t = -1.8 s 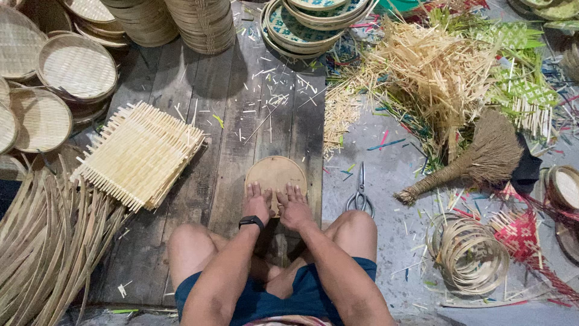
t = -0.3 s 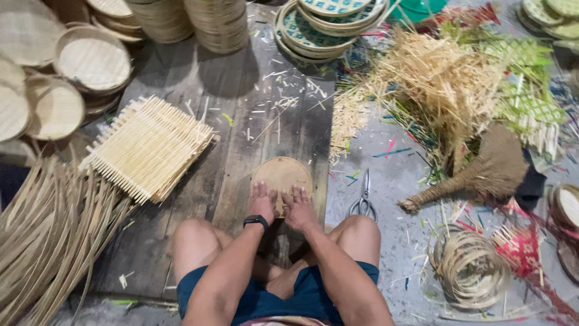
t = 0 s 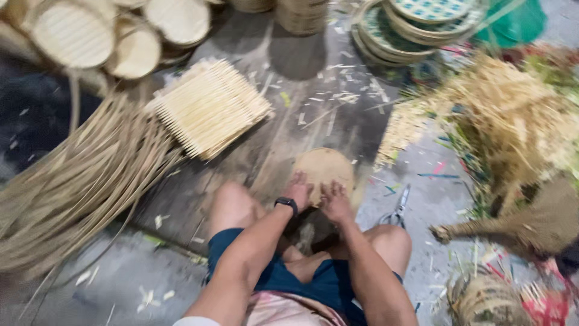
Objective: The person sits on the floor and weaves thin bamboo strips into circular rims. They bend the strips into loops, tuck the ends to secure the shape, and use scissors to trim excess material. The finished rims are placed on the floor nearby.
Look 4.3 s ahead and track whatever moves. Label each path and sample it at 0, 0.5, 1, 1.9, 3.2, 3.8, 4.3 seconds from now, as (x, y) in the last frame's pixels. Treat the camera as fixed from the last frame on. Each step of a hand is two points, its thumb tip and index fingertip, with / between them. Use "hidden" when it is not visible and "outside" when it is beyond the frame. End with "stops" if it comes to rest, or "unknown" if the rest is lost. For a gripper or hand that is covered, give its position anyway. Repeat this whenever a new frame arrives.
flat bamboo rim strip: hidden hidden hidden (48, 174) (301, 260) (296, 259) (306, 260)
left hand: (315, 198)/(315, 181) (120, 143)/(97, 126) (97, 152)/(87, 156) outside (274, 190)/(273, 204) (279, 205)/(273, 212) (317, 221)/(311, 232)
right hand: (322, 197)/(322, 181) (329, 191)/(327, 186) (315, 200)/(310, 199) (300, 197)/(286, 197) (364, 209)/(358, 215) (337, 209)/(341, 208) (337, 246)/(323, 228)

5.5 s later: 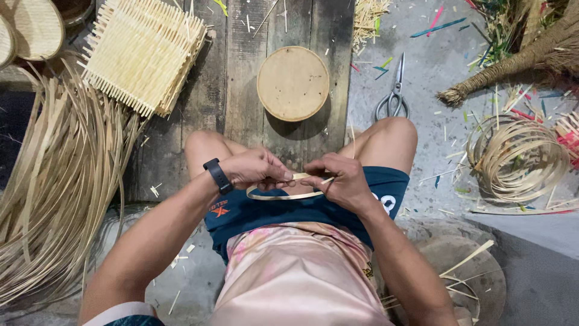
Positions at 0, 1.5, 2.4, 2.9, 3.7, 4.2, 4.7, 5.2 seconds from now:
flat bamboo rim strip: (285, 195) (290, 126) (292, 127) (302, 137) (279, 130) (335, 169) (276, 125) (329, 167)
thin bamboo binding strip: (327, 181) (287, 158) (289, 159) (290, 164) (279, 135) (311, 131) (237, 134) (298, 136)
left hand: (290, 175)/(290, 184) (275, 160)/(282, 156) (275, 160)/(285, 158) (279, 164)/(285, 165) (290, 163)/(293, 161) (302, 185)/(309, 192) (278, 166)/(285, 162) (299, 185)/(307, 190)
right hand: (303, 179)/(307, 165) (295, 161)/(295, 160) (297, 162)/(298, 162) (299, 169)/(301, 170) (279, 147)/(284, 145) (292, 138)/(295, 148) (284, 164)/(284, 155) (281, 141)/(283, 153)

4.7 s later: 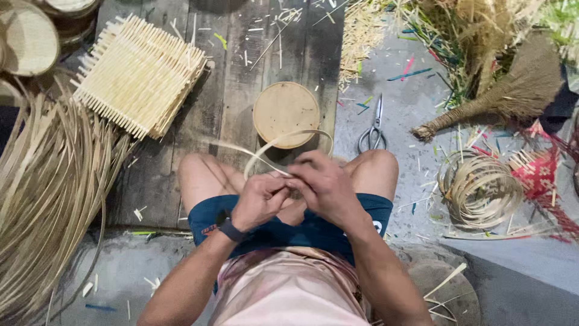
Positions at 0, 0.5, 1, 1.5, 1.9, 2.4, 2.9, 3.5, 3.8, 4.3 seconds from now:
flat bamboo rim strip: (288, 149) (334, 189) (282, 143) (327, 181) (287, 145) (319, 155) (323, 224) (256, 211) (252, 210) (283, 179)
thin bamboo binding strip: (253, 156) (305, 160) (300, 168) (294, 177) (314, 179) (336, 182) (313, 224) (250, 154) (238, 150) hidden
left hand: (285, 187)/(292, 184) (306, 206)/(313, 210) (284, 180)/(289, 179) (297, 196)/(306, 197) (283, 175)/(288, 171) (292, 170)/(289, 158) (279, 187)/(282, 186) (280, 173)/(284, 177) (277, 167)/(285, 177) (246, 156)/(242, 153)
right hand: (297, 186)/(297, 176) (289, 164)/(290, 175) (288, 193)/(286, 188) (283, 153)/(279, 164) (287, 194)/(288, 191) (294, 168)/(282, 165) (286, 187)/(285, 181) (291, 172)/(293, 169) (289, 173)/(292, 169) (349, 154)/(342, 153)

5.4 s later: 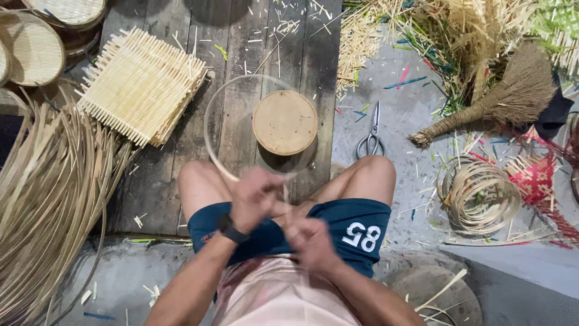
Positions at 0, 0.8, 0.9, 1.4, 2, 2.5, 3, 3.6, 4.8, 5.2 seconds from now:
flat bamboo rim strip: (253, 129) (294, 169) (295, 171) (292, 173) (379, 110) stops
flat bamboo rim strip: hidden hidden hidden hidden hidden outside (314, 240) (288, 226) (283, 234) (283, 234)
thin bamboo binding strip: hidden (356, 133) (359, 134) (340, 200) (337, 213) (287, 172) hidden hidden (322, 214) (321, 214)
straight pale bamboo strip: hidden hidden hidden hidden hidden (153, 186) (173, 226) stops
left hand: (276, 189)/(276, 182) (246, 146)/(251, 151) (242, 144)/(254, 154) (247, 142)/(255, 153) (122, 228)/(115, 226) (186, 202)/(181, 204) (262, 276)/(263, 271) (177, 196)/(171, 190) (292, 200)/(288, 204) (295, 202)/(291, 206)
right hand: (299, 224)/(309, 240) (346, 149)/(325, 154) (345, 148)/(327, 154) (333, 158)/(325, 157) (338, 164)/(331, 164) (276, 181)/(265, 185) (378, 132)/(368, 128) (412, 150)/(419, 136) (307, 207)/(305, 196) (307, 208)/(303, 198)

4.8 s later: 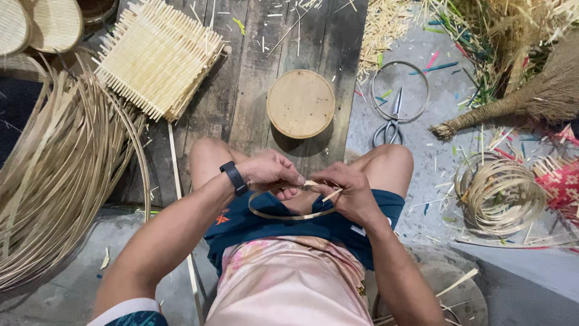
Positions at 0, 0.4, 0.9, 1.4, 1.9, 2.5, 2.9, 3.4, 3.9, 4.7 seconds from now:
flat bamboo rim strip: (289, 213) (290, 213) (329, 156) (307, 144) (306, 205) (288, 210) (292, 210) (292, 206) (321, 143) (321, 146)
thin bamboo binding strip: (331, 196) (331, 195) (341, 196) (353, 197) (365, 198) (306, 212) (326, 198) (324, 203) (321, 177) (314, 175)
left hand: (301, 180)/(297, 184) (304, 182)/(300, 186) (304, 168)/(309, 175) (298, 156)/(294, 136) (294, 170)/(292, 177) (290, 175)/(297, 182) (299, 181)/(300, 192) (301, 191)/(301, 199) (296, 175)/(300, 177) (291, 171)/(296, 175)
right hand: (316, 188)/(315, 176) (316, 189)/(313, 178) (355, 170)/(353, 159) (316, 179)/(313, 184) (341, 183)/(339, 168) (327, 193)/(301, 181) (317, 188)/(317, 174) (316, 194)/(318, 186) (337, 175)/(335, 175) (330, 179)/(333, 178)

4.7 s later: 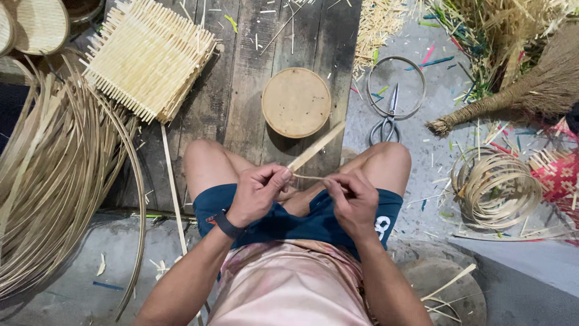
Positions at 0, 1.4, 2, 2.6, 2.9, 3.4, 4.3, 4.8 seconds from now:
flat bamboo rim strip: (317, 148) (338, 182) (296, 148) (343, 186) (296, 138) (352, 189) (343, 163) (274, 196)
thin bamboo binding strip: (310, 177) (352, 172) (252, 130) (307, 179) (253, 136) (288, 145) hidden hidden
left hand: (287, 174)/(292, 177) (311, 206)/(316, 211) (290, 188)/(300, 178) (308, 197)/(316, 198) (293, 183)/(297, 179) (316, 201)/(318, 205) (305, 171)/(301, 162) (282, 170)/(286, 170)
right hand: (327, 181)/(329, 180) (315, 166)/(314, 171) (299, 186)/(297, 178) (303, 159)/(293, 165) (298, 184)/(298, 176) (302, 167)/(302, 176) (301, 168)/(296, 164) (296, 185)/(290, 173)

